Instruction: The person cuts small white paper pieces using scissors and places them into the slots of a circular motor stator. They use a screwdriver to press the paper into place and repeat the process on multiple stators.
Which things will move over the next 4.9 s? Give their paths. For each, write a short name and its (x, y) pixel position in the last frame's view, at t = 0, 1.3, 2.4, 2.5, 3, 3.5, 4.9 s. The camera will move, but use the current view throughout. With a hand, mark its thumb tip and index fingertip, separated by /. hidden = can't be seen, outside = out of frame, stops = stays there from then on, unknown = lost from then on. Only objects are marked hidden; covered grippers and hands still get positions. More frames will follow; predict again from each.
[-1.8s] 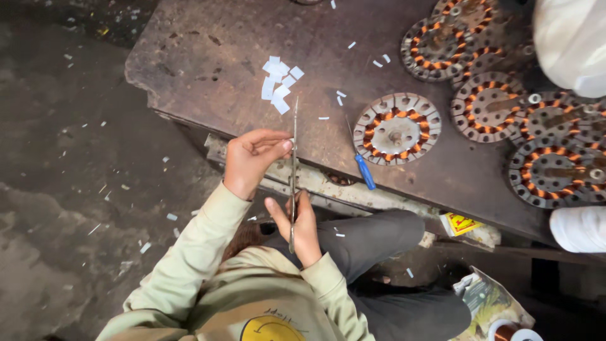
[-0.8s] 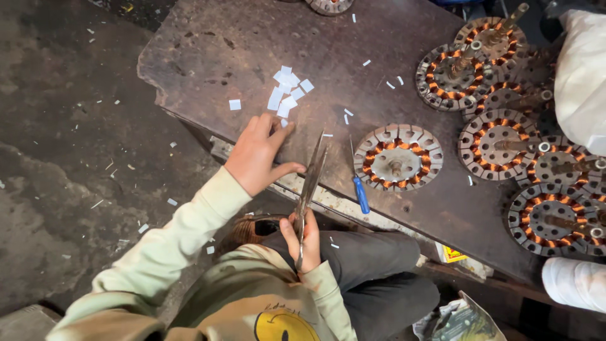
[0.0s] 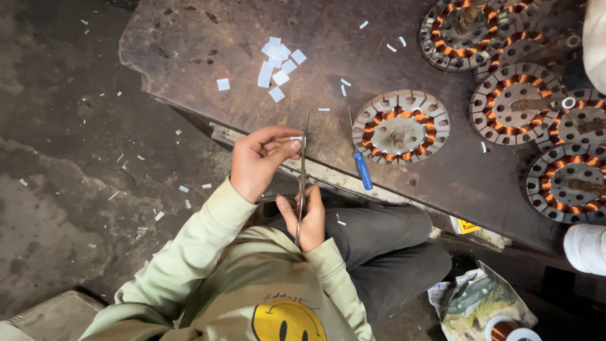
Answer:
small white paper piece: (296, 139) (245, 94) stops
small white paper piece: (276, 94) (290, 122) (301, 143) (301, 143) (301, 141) (301, 144) hidden
small white paper piece: (264, 81) (264, 81) (264, 81) (264, 81) (264, 81) (264, 81) (279, 104)
left hand: (295, 147)/(297, 134) (292, 130)/(285, 116) (298, 149)/(300, 138) (298, 150)/(300, 138) (297, 145)/(299, 133) (296, 149)/(298, 137) (262, 121)/(276, 105)

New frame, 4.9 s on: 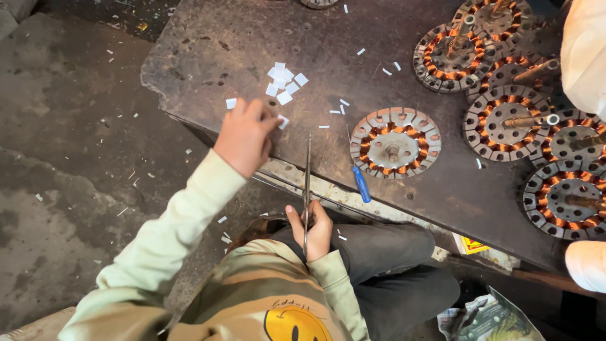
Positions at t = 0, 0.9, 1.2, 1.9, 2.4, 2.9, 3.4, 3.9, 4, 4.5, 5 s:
small white paper piece: (282, 121) (297, 149) (302, 158) (304, 160) (293, 146) (281, 131) stops
small white paper piece: hidden hidden hidden hidden hidden hidden (303, 110) (312, 125) (313, 124) (316, 124) (319, 124)
left hand: (266, 137)/(280, 122) (288, 167)/(292, 157) (300, 165)/(302, 154) (300, 166)/(302, 156) (275, 136)/(282, 128) (285, 106)/(283, 91) (296, 113)/(300, 108) (304, 124)/(313, 120) (307, 126)/(314, 121) (308, 124)/(307, 121) (316, 127)/(316, 120)

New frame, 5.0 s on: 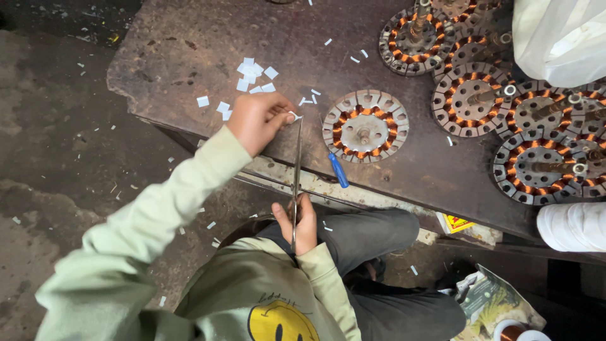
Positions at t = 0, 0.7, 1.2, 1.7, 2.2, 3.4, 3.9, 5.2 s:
small white paper piece: (294, 116) (294, 158) (292, 158) (292, 155) (284, 150) (252, 113) stops
left hand: (289, 118)/(290, 112) (291, 163)/(290, 153) (290, 162)/(290, 153) (289, 161)/(289, 152) (284, 156)/(283, 147) (256, 92)/(253, 85) (266, 83)/(267, 77) (267, 63)/(267, 59)
right hand: (274, 205)/(290, 210) (273, 206)/(290, 207) (281, 213)/(293, 215) (283, 213)/(294, 219) (277, 199)/(290, 201) (276, 193)/(293, 204) stops

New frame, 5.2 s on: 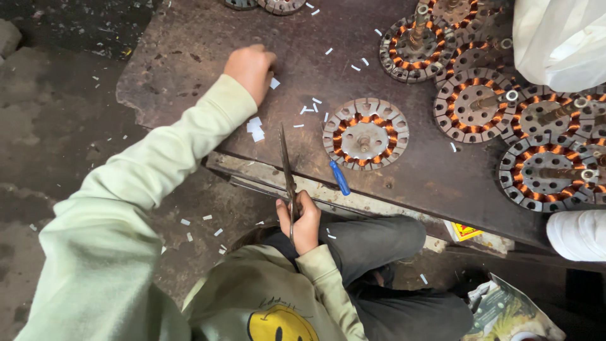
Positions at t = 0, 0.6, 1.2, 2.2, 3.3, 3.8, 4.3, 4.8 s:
left hand: (269, 73)/(269, 69) (273, 83)/(274, 77) (276, 81)/(277, 78) (283, 93)/(279, 75) (297, 77)/(298, 68) (296, 86)/(300, 84) stops

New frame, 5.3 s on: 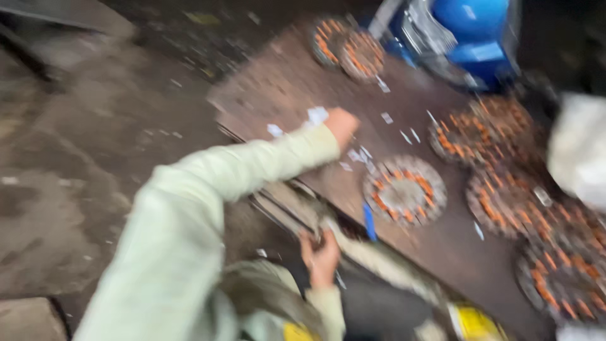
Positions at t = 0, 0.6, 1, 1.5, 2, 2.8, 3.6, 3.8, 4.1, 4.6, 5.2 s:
metal scissors: (318, 232) (316, 217) (327, 216) (323, 223) (323, 222) (322, 222) (324, 227) (325, 227) (324, 228) (309, 223) (304, 221)
small white paper piece: hidden hidden (344, 138) (329, 196) (329, 199) (327, 191) (315, 161) stops
left hand: (354, 134)/(351, 131) (344, 132)/(343, 131) (340, 143)/(340, 136) (325, 200)/(325, 193) (324, 204)/(324, 196) (324, 193)/(325, 186) (318, 137)/(320, 134) (316, 141)/(320, 138) (315, 151)/(322, 148) (305, 128)/(316, 113) (309, 119)/(314, 117)

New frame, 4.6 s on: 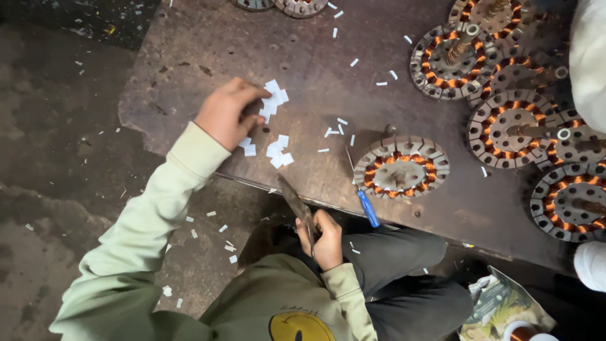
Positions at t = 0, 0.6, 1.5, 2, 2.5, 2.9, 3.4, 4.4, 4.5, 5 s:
left hand: (259, 118)/(265, 96) (259, 103)/(264, 97) (261, 111)/(260, 101) (266, 117)/(270, 105) (254, 95)/(251, 90) (270, 108)/(263, 97) (265, 112)/(266, 90) (269, 107)/(272, 96) (269, 105)/(270, 95) (266, 102)/(267, 95)

